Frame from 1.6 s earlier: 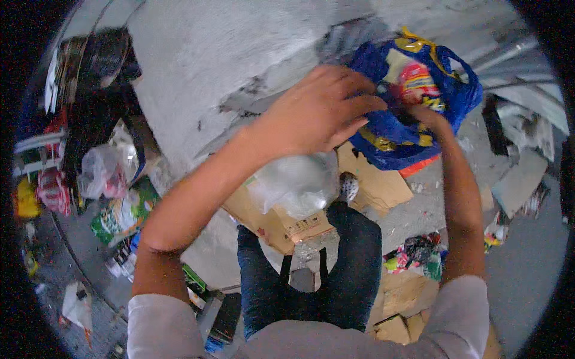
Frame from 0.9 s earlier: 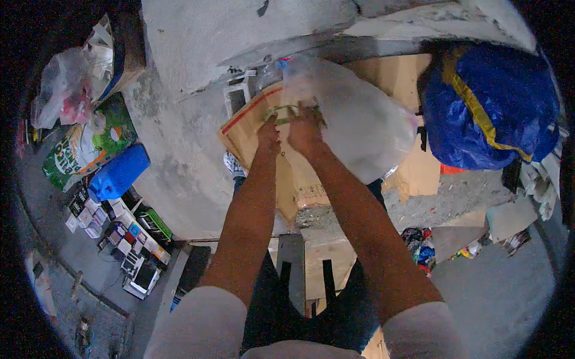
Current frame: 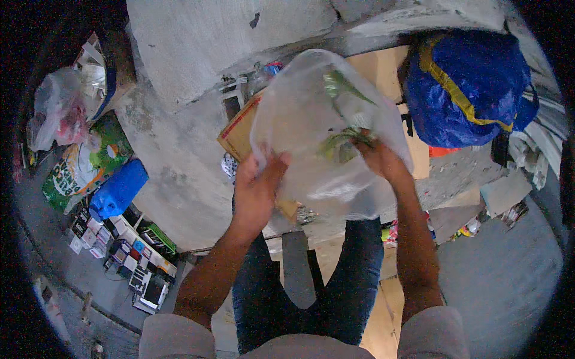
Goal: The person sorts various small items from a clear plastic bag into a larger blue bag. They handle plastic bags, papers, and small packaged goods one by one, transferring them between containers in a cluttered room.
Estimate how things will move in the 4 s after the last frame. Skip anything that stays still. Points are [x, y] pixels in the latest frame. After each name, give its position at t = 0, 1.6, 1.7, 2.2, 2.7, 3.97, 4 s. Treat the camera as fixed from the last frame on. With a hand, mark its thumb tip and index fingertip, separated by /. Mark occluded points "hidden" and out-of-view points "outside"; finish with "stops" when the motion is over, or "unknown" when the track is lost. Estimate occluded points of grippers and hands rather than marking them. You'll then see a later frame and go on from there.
large clear plastic bag: [323, 135] [340, 138] [322, 138] [326, 142] stops
left hand: [281, 154]/[282, 164] [290, 188]/[281, 183] [281, 193]/[272, 187] [513, 201]/[532, 136] unknown

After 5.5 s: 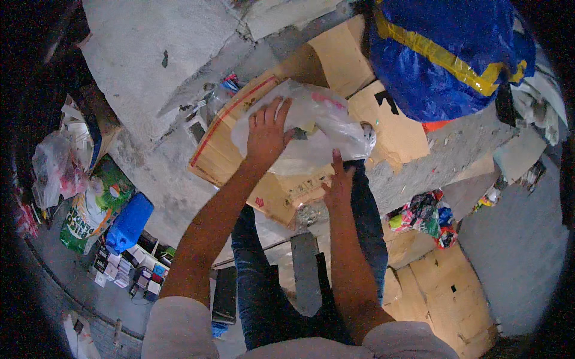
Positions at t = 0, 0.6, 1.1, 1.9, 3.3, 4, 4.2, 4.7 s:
large clear plastic bag: [307, 128] [310, 127] [321, 131] [314, 123] [371, 135] [371, 135] [371, 135] [303, 126]
left hand: [293, 132]/[289, 101] [279, 101]/[276, 86] [289, 160]/[288, 145] [303, 147]/[301, 138] [548, 175]/[534, 124] [527, 68]/[518, 53] [415, 95]/[411, 90] [300, 116]/[297, 99]
right hand: [331, 156]/[349, 152] [379, 155]/[377, 147] [350, 124]/[352, 111] [332, 156]/[332, 131] unknown

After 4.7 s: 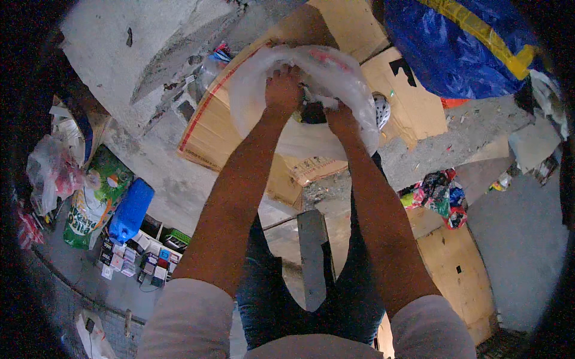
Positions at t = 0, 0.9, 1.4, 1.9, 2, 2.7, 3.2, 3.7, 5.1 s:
white padded mailer with label: hidden [388, 155] [389, 178] [364, 177] [333, 169] [475, 76] hidden hidden hidden
folded yellow paper: hidden [230, 133] [326, 221] [304, 216] [277, 206] [225, 194] [251, 186] [259, 191] [246, 112]
clear plastic sleeve with handwriting: hidden [255, 170] [291, 243] [278, 241] [278, 232] [232, 151] [265, 143] [290, 177] [358, 132]
left hand: [299, 88]/[294, 68] [245, 135]/[258, 131] [338, 228]/[338, 173] [293, 210]/[296, 181] [267, 201]/[269, 174] [214, 192]/[217, 167] [234, 186]/[236, 163] [243, 187]/[257, 160] [227, 123]/[242, 112]
right hand: [325, 111]/[337, 98] [400, 181]/[390, 165] [346, 187]/[316, 175] [329, 195]/[315, 181] [325, 195]/[321, 179] [502, 156]/[501, 142] unknown

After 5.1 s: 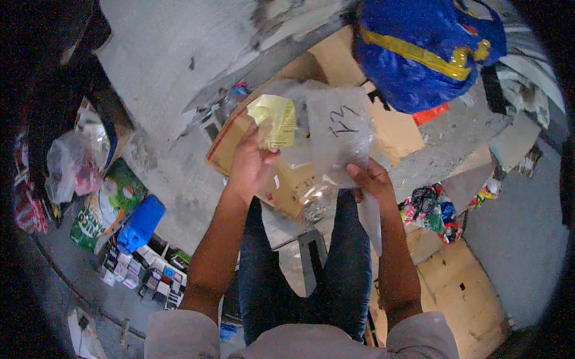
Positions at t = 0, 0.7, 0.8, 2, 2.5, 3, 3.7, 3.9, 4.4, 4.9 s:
large clear plastic bag: [296, 117] [296, 117] [296, 117] [296, 117] [296, 117] [304, 126] [290, 124] [293, 119] stops
blue bag with yellow tape: [427, 52] [427, 38] [429, 40] [425, 50] [422, 58] stops
folded yellow paper: [273, 121] [460, 1] [457, 10] hidden hidden hidden hidden hidden hidden hidden
clear plastic sleeve with handwriting: [341, 135] [528, 97] hidden [431, 30] [434, 32] hidden hidden hidden hidden hidden
black plastic packaging with label: hidden hidden hidden hidden hidden hidden [298, 142] [316, 136] [294, 139] [281, 142]
left hand: [265, 123]/[272, 120] [464, 16]/[457, 8] [450, 20]/[434, 8] outside [353, 26]/[355, 20] [290, 149]/[285, 132] [291, 121]/[290, 113] [307, 140]/[309, 139] [276, 137]/[280, 135] [266, 146]/[270, 145]
right hand: [351, 167]/[347, 168] [525, 126]/[517, 126] unknown

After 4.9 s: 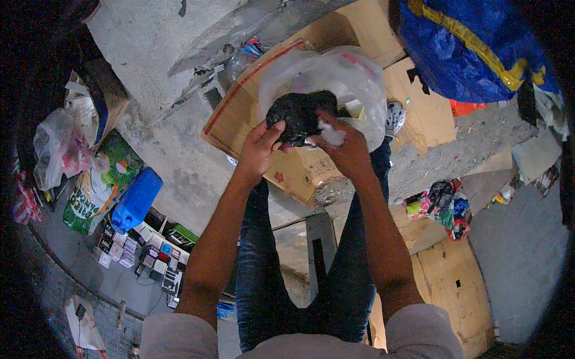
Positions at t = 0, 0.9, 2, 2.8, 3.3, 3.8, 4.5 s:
large clear plastic bag: [323, 90] [323, 90] [323, 90] [317, 102] [306, 113] [317, 97] [319, 98]
black plastic packaging with label: [303, 118] [326, 133] [357, 183] hidden hidden hidden hidden
translucent bubble wrap piece: hidden hidden hidden hidden hidden [317, 129] [323, 145]
left hand: [283, 121]/[287, 119] [292, 137]/[289, 137] [297, 131]/[304, 121] [309, 123]/[306, 108] [279, 145]/[275, 106] [299, 116]/[290, 97] [306, 125]/[303, 121]
right hand: [318, 137]/[328, 119] [358, 148]/[357, 145] [382, 162]/[382, 147] unknown

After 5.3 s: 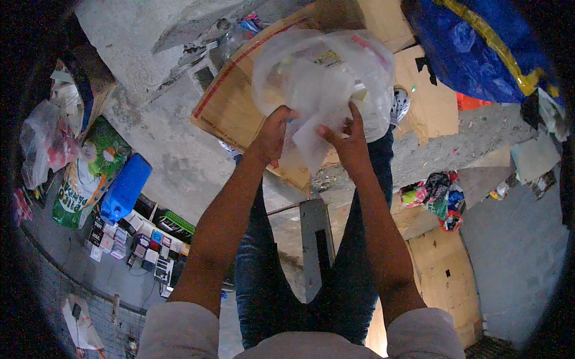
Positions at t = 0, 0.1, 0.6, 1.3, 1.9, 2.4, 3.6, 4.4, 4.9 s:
translucent bubble wrap piece: [307, 112] [306, 113] [295, 118] [288, 126] [289, 137] [308, 138] [319, 149] [463, 119] hidden
translucent bubble wrap piece: [332, 103] [333, 104] [362, 95] [332, 152] [401, 168] [336, 155] [332, 158] [488, 124] hidden
left hand: [298, 111]/[308, 112] [295, 113]/[306, 116] [293, 118]/[302, 118] [286, 130]/[294, 132] [286, 145]/[285, 136] [313, 163]/[310, 148] [311, 169]/[309, 146] [283, 104]/[276, 88] [278, 74]/[253, 58]
right hand: [323, 130]/[350, 106] [322, 128]/[348, 108] [382, 127]/[369, 122] [349, 153]/[351, 151] [395, 166]/[379, 149] [340, 153]/[341, 150] [337, 157]/[330, 151] [472, 149]/[481, 129] unknown

